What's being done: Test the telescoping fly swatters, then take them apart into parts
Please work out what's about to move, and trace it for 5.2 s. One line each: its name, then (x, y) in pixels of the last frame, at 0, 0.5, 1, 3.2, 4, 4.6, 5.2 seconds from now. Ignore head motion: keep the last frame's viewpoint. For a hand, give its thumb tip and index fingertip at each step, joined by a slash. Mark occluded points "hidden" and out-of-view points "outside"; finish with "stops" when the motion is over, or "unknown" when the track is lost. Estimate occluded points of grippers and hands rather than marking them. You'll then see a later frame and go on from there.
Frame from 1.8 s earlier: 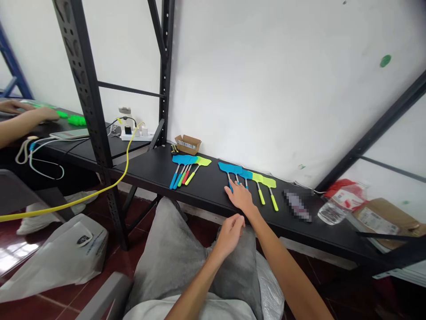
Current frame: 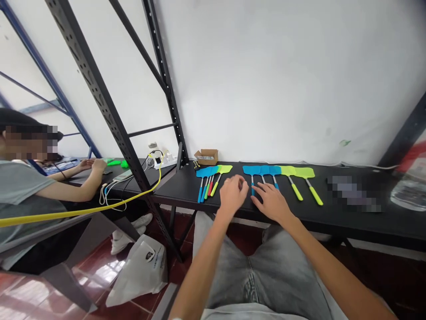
lime green telescoping fly swatter: (220, 176) (222, 175) (238, 183) (269, 174) (283, 178) (288, 183) (287, 186)
left hand: (244, 184)/(244, 183) (228, 181)/(225, 180) (242, 181)/(238, 182) (248, 182)/(246, 181) (246, 184)/(244, 183) (246, 185)/(241, 186) (243, 188)/(239, 187)
right hand: (254, 197)/(253, 187) (253, 195)/(253, 184) (254, 195)/(254, 184) (289, 164)/(285, 168) (298, 174)/(294, 177) (306, 177)/(303, 181) (319, 178)/(312, 184)

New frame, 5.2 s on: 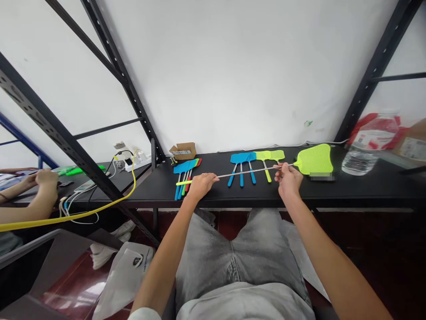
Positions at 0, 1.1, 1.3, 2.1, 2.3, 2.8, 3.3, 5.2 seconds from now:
lime green telescoping fly swatter: (258, 171) (261, 162) (268, 162) (270, 168) (272, 168) (270, 167) (269, 167) (264, 163)
right hand: (284, 160)/(279, 166) (265, 159)/(259, 162) (244, 166)/(239, 168) (257, 165)/(253, 170) (262, 165)/(258, 170) (267, 162)/(262, 168) (262, 164)/(257, 170) unknown

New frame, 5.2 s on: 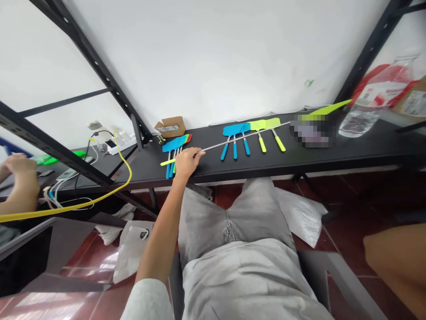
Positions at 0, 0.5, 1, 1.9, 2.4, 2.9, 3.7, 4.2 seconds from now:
lime green telescoping fly swatter: (257, 132) (254, 133) (246, 134) (253, 131) (245, 130) (237, 130) (203, 139) (208, 141)
left hand: (204, 153)/(202, 151) (204, 152)/(201, 151) (204, 152)/(201, 151) (205, 154)/(204, 152) (197, 150)/(195, 149) (190, 152)/(188, 151) (153, 154)/(153, 153) (190, 149)/(194, 151)

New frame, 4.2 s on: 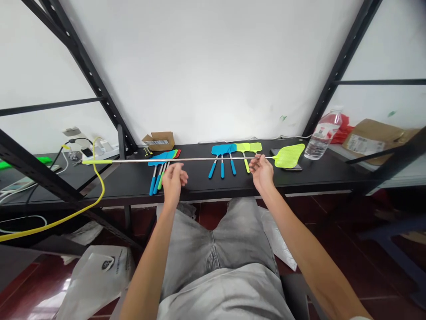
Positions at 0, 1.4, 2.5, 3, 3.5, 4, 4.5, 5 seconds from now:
lime green telescoping fly swatter: (198, 159) (202, 167) (196, 167) (209, 165) (221, 166) (224, 164) (224, 163) (235, 162)
left hand: (181, 166)/(184, 168) (174, 164)/(173, 173) (173, 164)/(173, 172) (179, 163)/(180, 171) (178, 163)/(179, 172) (162, 164)/(169, 174) (178, 161)/(180, 175) (190, 160)/(193, 175)
right hand: (263, 150)/(257, 156) (285, 154)/(267, 157) (282, 153)/(265, 158) (275, 153)/(264, 159) (272, 153)/(260, 161) (297, 147)/(280, 154) (287, 150)/(274, 159) (291, 146)/(276, 153)

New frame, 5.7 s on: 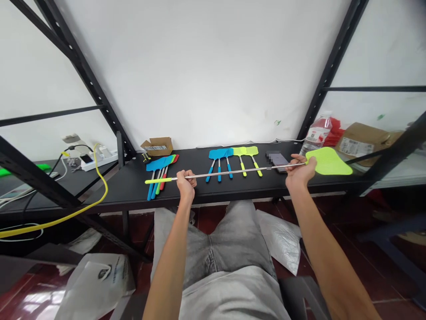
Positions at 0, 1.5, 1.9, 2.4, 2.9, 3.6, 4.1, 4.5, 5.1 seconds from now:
lime green telescoping fly swatter: (250, 170) (258, 166) (261, 167) (260, 167) (251, 166) (244, 165) (240, 161) (243, 168) (242, 167)
right hand: (316, 156)/(295, 158) (302, 151)/(284, 155) (306, 154)/(290, 156) (299, 156)/(284, 158) (281, 155)/(266, 160) (269, 150)/(257, 156) (286, 146)/(275, 144) (322, 144)/(299, 138) (307, 141)/(286, 144)

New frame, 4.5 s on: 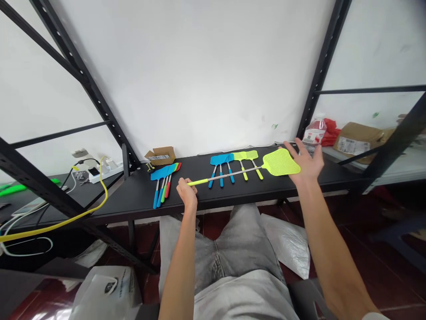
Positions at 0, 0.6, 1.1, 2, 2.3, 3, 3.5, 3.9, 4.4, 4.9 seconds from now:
lime green telescoping fly swatter: (244, 172) (244, 171) (241, 172) (240, 172) (233, 172) (229, 173) (234, 173) (215, 161) (205, 169) (209, 171)
left hand: (183, 178)/(188, 186) (184, 178)/(189, 187) (184, 179)/(187, 187) (185, 180)/(185, 186) (186, 179)/(186, 186) (196, 175)/(196, 184) (210, 180)/(212, 179) (202, 176)/(204, 175) (211, 181)/(213, 178) (217, 186)/(219, 181)
right hand: (319, 145)/(297, 140) (304, 143)/(285, 147) (291, 146)/(280, 149) (273, 164)/(275, 147) (261, 166)/(263, 148) (249, 166)/(251, 152) (257, 163)/(259, 155) (255, 162)/(256, 158) (254, 163)/(253, 159) (242, 171)/(239, 168)

